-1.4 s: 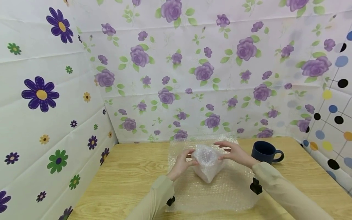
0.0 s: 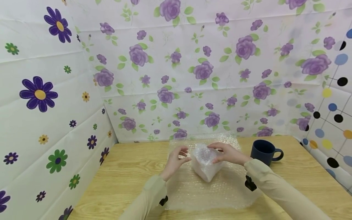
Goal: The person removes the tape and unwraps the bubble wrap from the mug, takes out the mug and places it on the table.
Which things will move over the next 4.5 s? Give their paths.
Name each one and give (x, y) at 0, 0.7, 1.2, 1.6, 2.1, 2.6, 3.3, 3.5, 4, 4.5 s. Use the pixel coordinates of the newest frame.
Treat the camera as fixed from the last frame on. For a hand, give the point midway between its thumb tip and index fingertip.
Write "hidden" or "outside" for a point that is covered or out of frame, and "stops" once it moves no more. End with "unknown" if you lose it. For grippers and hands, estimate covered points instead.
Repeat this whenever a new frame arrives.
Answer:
left hand: (188, 153) (192, 161) (197, 165) (197, 164) (198, 164) (197, 165) (197, 165) (197, 165) (196, 162) (194, 161)

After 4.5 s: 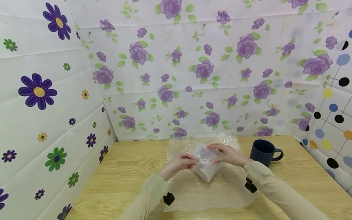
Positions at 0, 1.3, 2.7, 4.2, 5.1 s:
left hand: (193, 160) (194, 149) (196, 152) stops
right hand: (206, 153) (207, 153) (214, 142) (226, 144) (221, 143)

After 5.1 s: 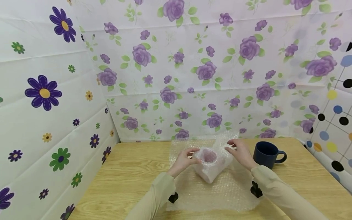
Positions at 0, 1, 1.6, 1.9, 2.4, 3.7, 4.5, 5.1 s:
left hand: (197, 154) (197, 154) (198, 154) (198, 154) (197, 155) (184, 144) (174, 148) (177, 143)
right hand: (223, 145) (212, 154) (210, 156) stops

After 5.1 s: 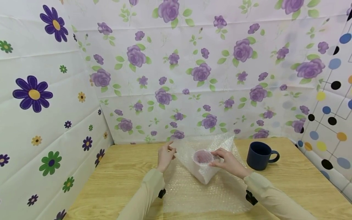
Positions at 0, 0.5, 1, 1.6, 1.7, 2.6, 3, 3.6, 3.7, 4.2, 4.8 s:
left hand: (173, 144) (180, 146) (189, 151) (193, 155) stops
right hand: (207, 158) (207, 158) (207, 157) (207, 158) (206, 158) (207, 156) (206, 150) (201, 149) (201, 150) (204, 147) (212, 150)

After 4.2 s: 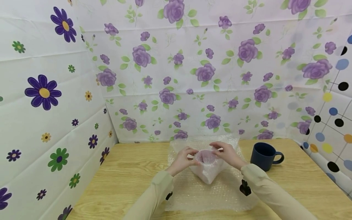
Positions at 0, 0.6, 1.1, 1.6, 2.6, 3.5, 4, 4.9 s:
clear bubble wrap sheet: (208, 164) (210, 165) (211, 165) (214, 165) (215, 168) stops
right hand: (208, 147) (216, 150) (222, 155) (229, 160) (240, 176) (244, 183) (238, 169) (220, 152)

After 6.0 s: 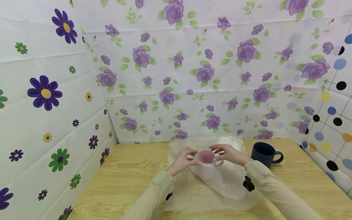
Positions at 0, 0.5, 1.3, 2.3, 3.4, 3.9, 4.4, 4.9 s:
clear bubble wrap sheet: (215, 168) (214, 168) (213, 168) (213, 169) (209, 171) stops
left hand: (197, 156) (197, 156) (198, 154) (191, 154) (179, 171) (180, 179) stops

